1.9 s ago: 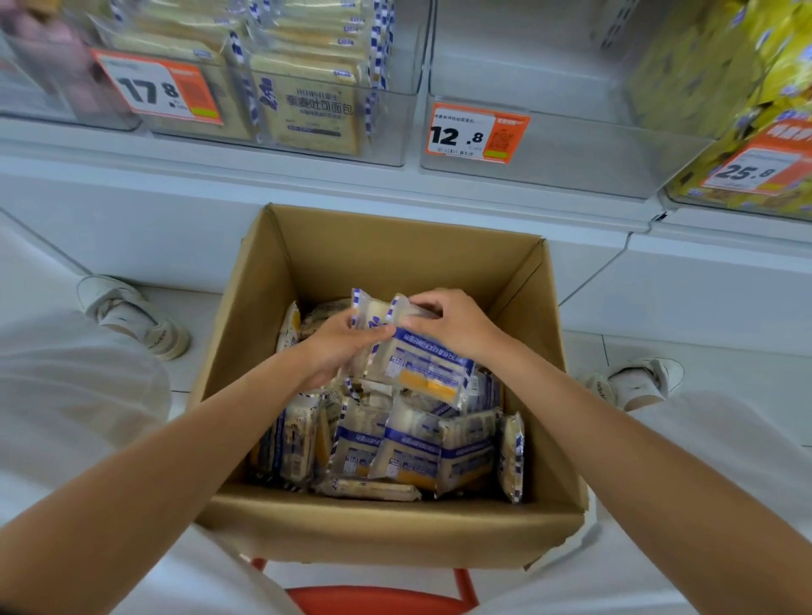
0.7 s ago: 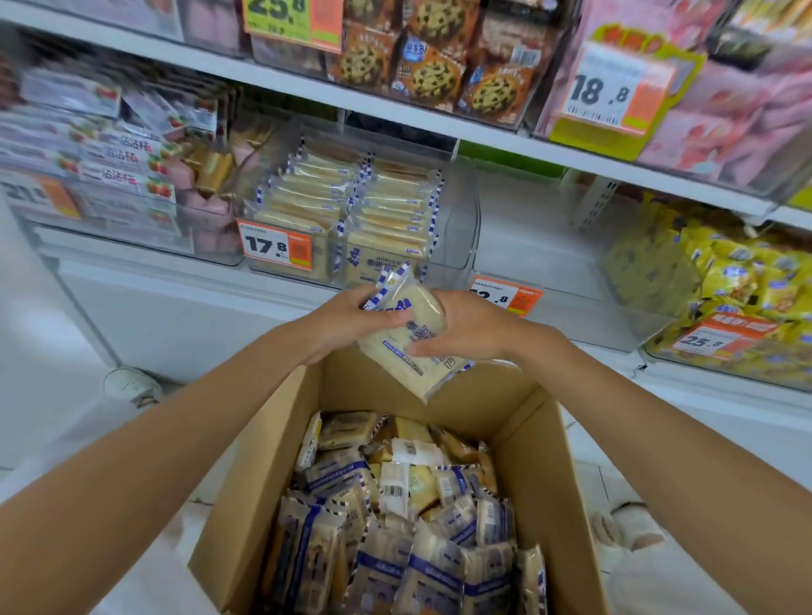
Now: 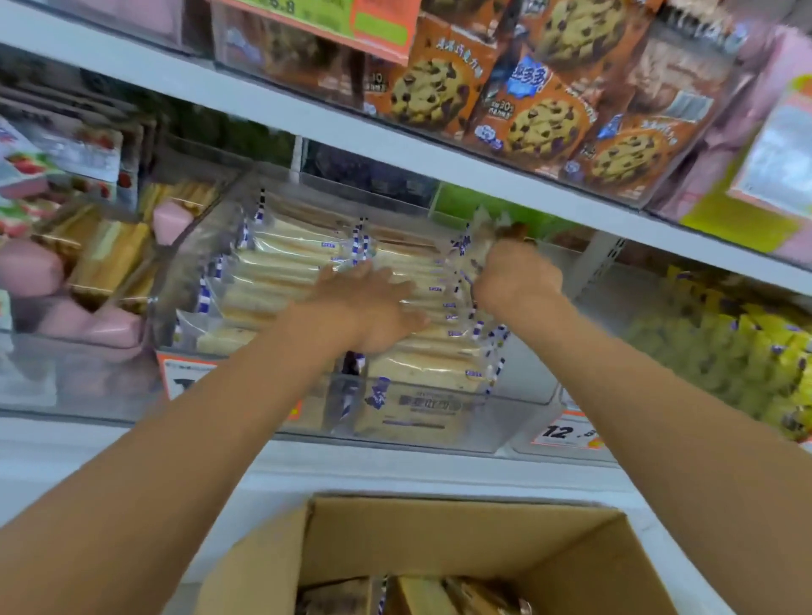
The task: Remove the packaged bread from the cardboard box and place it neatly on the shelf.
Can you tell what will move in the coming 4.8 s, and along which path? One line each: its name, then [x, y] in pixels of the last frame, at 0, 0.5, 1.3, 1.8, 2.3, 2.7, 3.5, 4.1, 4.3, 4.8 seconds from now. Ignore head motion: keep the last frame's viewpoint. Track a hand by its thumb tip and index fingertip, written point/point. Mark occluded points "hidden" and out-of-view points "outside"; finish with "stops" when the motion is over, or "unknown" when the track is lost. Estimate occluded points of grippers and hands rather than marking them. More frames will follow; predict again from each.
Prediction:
pair of blue-and-white bread packets: [482, 247] [489, 295] [494, 305] [498, 313] stops
blue-and-white bread packet: outside outside outside outside outside outside outside outside [517, 597] outside
left hand: [432, 311]/[417, 276] [431, 311]/[416, 276] [430, 313]/[415, 278] [480, 505]/[459, 503] outside outside outside outside [428, 605]/outside outside/[514, 598]
right hand: [493, 282]/[500, 251] [468, 257]/[479, 252] [425, 262]/[446, 255] [526, 483]/[520, 469] outside outside outside outside/[483, 611] outside/[517, 585] outside/[503, 489]

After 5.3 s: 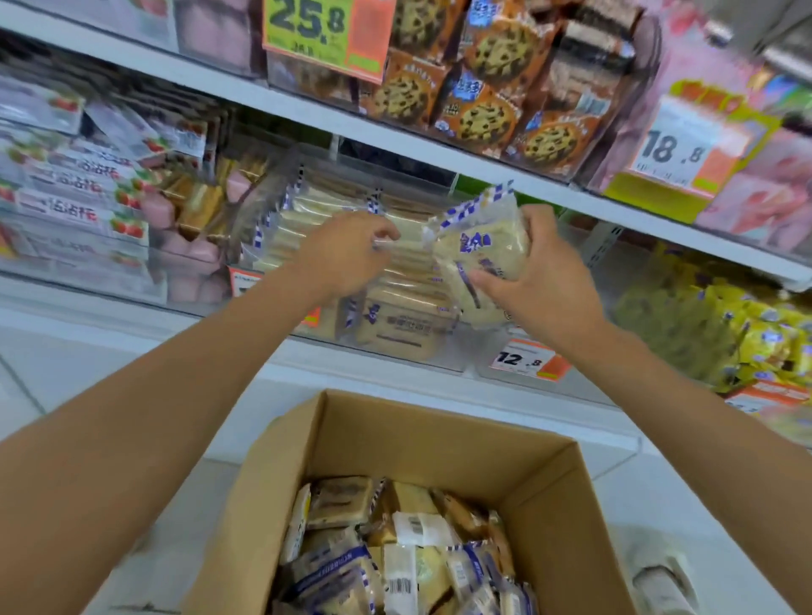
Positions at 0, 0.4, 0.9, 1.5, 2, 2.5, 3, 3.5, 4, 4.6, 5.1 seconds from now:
blue-and-white bread packet: [472, 260] [469, 248] [473, 331] [462, 325] stops
blue-and-white bread packet: [482, 257] [480, 248] [486, 332] [478, 326] stops
blue-and-white bread packet: outside outside outside outside outside outside [488, 573] [419, 551] [407, 547] [417, 457] [375, 453]
blue-and-white bread packet: outside outside outside outside outside outside outside outside outside [456, 492] [428, 425]
left hand: [396, 246]/[399, 231] [428, 280]/[418, 248] [425, 279]/[418, 247] [426, 277]/[409, 243] [406, 554]/[397, 539] [415, 577]/[417, 564] [465, 525]/[460, 553] [404, 533]/[399, 532] [394, 526]/[385, 528] [423, 446]/[423, 450] [335, 401]/[373, 408]
right hand: [465, 267]/[504, 222] [477, 276]/[506, 213] [447, 261]/[473, 252] [450, 249]/[453, 244] [476, 541]/[466, 524] [481, 581]/[465, 545] [498, 544]/[483, 538] [507, 570]/[495, 569] [499, 583]/[485, 555] [438, 460]/[432, 397] [429, 404]/[479, 356]

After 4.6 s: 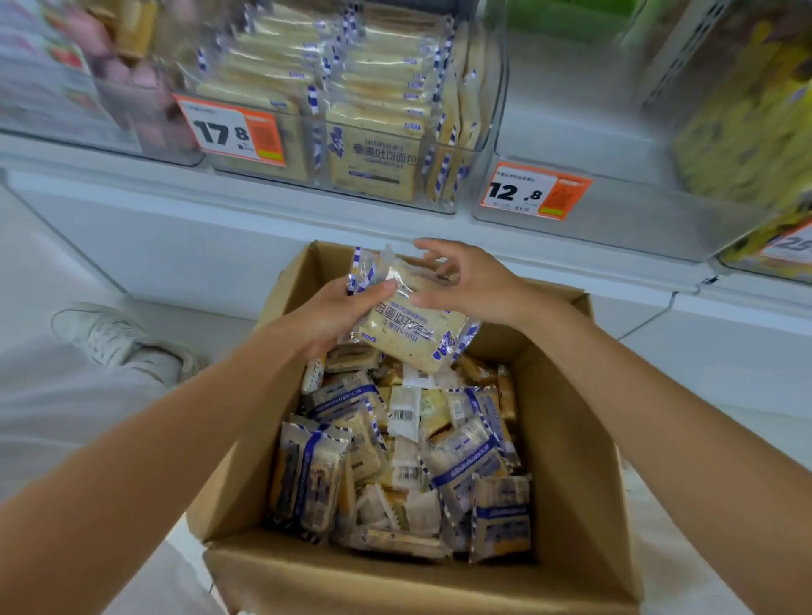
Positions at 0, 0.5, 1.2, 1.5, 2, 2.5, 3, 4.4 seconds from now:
blue-and-white bread packet: [374, 285] [318, 270] [325, 185] [335, 42] outside outside outside hidden
blue-and-white bread packet: [416, 320] [381, 249] [331, 169] [336, 17] outside outside outside hidden
left hand: [396, 285]/[403, 293] [290, 233]/[338, 245] [303, 136]/[303, 143] outside/[226, 17] [197, 2]/outside [198, 4]/[201, 1] [199, 6]/outside [344, 456]/[353, 442]
right hand: [409, 296]/[409, 238] [392, 236]/[460, 188] [303, 164]/[370, 139] [316, 5]/[371, 33] outside outside outside [453, 413]/[443, 407]

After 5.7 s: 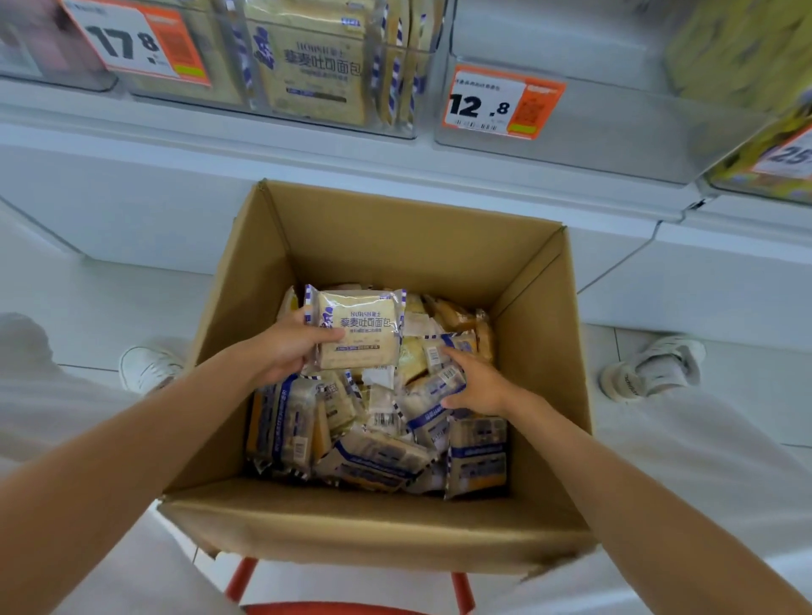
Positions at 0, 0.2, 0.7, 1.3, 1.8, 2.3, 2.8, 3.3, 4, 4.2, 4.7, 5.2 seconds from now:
blue-and-white bread packet: [357, 327] [344, 329] [346, 290] [310, 214] outside outside outside stops
blue-and-white bread packet: [434, 406] [435, 418] [384, 262] [306, 200] outside outside outside outside outside stops
blue-and-white bread packet: hidden hidden hidden hidden hidden hidden hidden hidden [329, 391] [329, 391] [342, 384] [424, 289]
left hand: [346, 337]/[348, 322] [339, 335]/[339, 326] [314, 252]/[353, 283] [304, 163]/[311, 184] outside outside outside outside [290, 190]/[277, 184] [336, 346]/[332, 341] [353, 361]/[348, 361] [403, 318]/[395, 308]
right hand: [440, 406]/[441, 351] [446, 415]/[447, 395] [409, 287]/[404, 270] [293, 191]/[317, 192] outside outside outside outside [329, 145]/[322, 140] [406, 315]/[396, 305] [438, 352]/[431, 346] [439, 299]/[447, 294]

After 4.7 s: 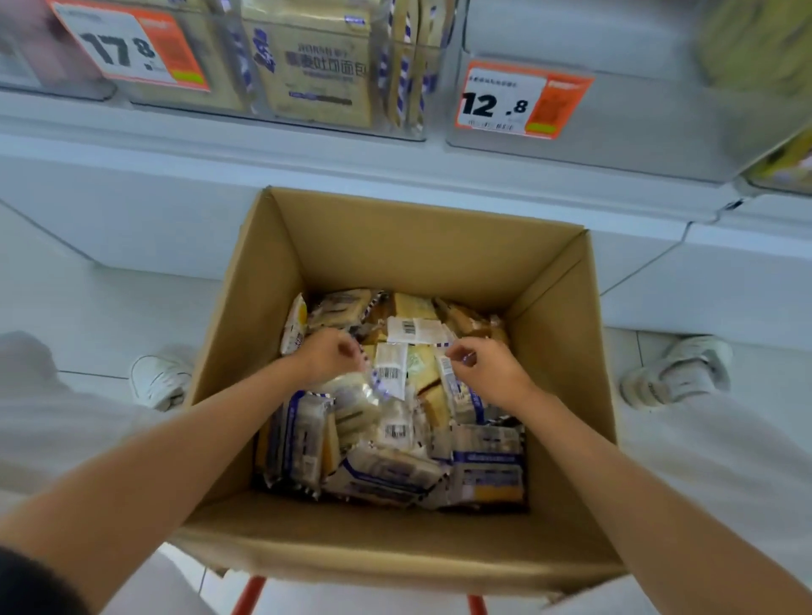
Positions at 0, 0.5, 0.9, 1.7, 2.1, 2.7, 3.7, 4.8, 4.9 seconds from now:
blue-and-white bread packet: [351, 396] [436, 298] [365, 324] [320, 252] [282, 219] [248, 136] outside outside outside
blue-and-white bread packet: [472, 396] [472, 396] [461, 367] [378, 287] [332, 204] [241, 113] outside outside outside
left hand: [362, 371]/[358, 372] [414, 329]/[406, 318] [351, 307]/[353, 312] [350, 240]/[361, 260] [291, 178]/[313, 198] [199, 86]/[234, 110] outside [322, 313]/[320, 294] [331, 363]/[331, 345]
right hand: [451, 361]/[443, 356] [451, 309]/[461, 302] [436, 395]/[468, 354] [380, 268]/[381, 245] [365, 206]/[360, 211] [274, 97]/[292, 116] outside [383, 273]/[379, 259] [406, 321]/[403, 310]

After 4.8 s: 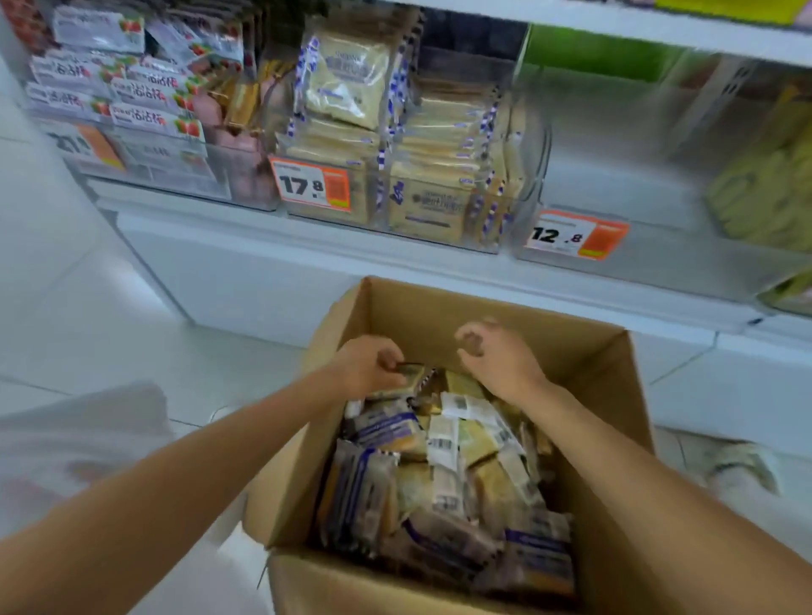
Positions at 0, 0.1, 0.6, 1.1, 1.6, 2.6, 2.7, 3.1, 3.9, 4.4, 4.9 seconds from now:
blue-and-white bread packet: [387, 429] [387, 429] [405, 425] [463, 400] [451, 404] [419, 381] [409, 367] [424, 351] [340, 65] [339, 89] [331, 83]
blue-and-white bread packet: [440, 549] [440, 549] [440, 549] [440, 549] [440, 549] [458, 358] [437, 375] [441, 344] [343, 57] [341, 89] [331, 90]
left hand: [406, 380]/[402, 365] [402, 427]/[401, 411] [414, 426]/[408, 425] [444, 388]/[452, 394] [449, 397]/[419, 343] [403, 356]/[422, 371] [427, 361]/[435, 367] [418, 333]/[428, 342] [328, 74]/[305, 52] [322, 103]/[299, 29] [401, 265]/[396, 249]
right hand: [459, 352]/[455, 340] [471, 396]/[467, 386] [484, 429]/[478, 424] [478, 400]/[500, 370] [465, 389]/[472, 372] [468, 383]/[464, 357] [448, 414]/[431, 383] [452, 350]/[451, 347] [352, 73]/[373, 74] [346, 95]/[396, 59] [426, 231]/[426, 214]

